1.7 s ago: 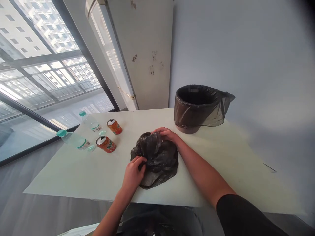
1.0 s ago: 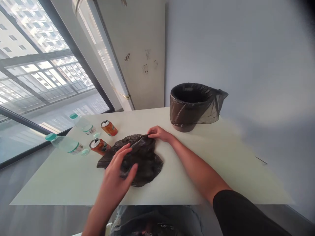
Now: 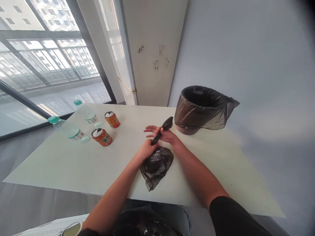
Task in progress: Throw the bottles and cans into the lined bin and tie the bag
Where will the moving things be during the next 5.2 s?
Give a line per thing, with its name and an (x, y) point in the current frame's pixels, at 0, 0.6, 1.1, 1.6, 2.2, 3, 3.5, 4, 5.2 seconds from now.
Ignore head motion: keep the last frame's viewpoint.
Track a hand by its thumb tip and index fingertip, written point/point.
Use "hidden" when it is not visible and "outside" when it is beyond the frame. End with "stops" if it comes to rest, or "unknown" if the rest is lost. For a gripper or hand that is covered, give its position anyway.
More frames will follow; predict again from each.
crumpled black plastic bag: (157, 161) (152, 138) (151, 136) (153, 131) (156, 135) (156, 138) (148, 139) (148, 140) (147, 134)
left hand: (158, 144)/(158, 148) (151, 146)/(152, 147) (152, 141)/(151, 140) (154, 141)/(152, 140) (157, 142)/(156, 141) (158, 136)/(155, 142) (144, 126)/(152, 132) (155, 136)/(153, 135) (154, 130)/(150, 134)
right hand: (164, 131)/(157, 132) (155, 125)/(157, 120) (154, 124)/(154, 119) (157, 130)/(147, 128) (162, 123)/(160, 129) (158, 120)/(163, 130) (149, 129)/(141, 127) (149, 128)/(145, 128) (146, 131)/(152, 129)

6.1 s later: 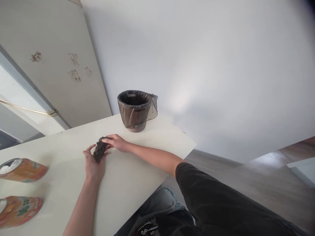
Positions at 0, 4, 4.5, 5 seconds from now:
crumpled black plastic bag: (100, 149) (148, 143) stops
left hand: (89, 146)/(96, 146) (123, 168)/(109, 175) stops

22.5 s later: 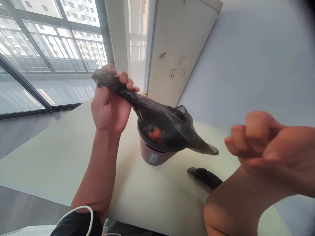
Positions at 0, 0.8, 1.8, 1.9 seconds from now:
translucent black bin liner: (160, 123) (163, 127) (168, 126) (167, 127)
left hand: (109, 68)/(114, 74) (96, 61)/(110, 78) (111, 71)/(115, 80) (111, 71)/(113, 80)

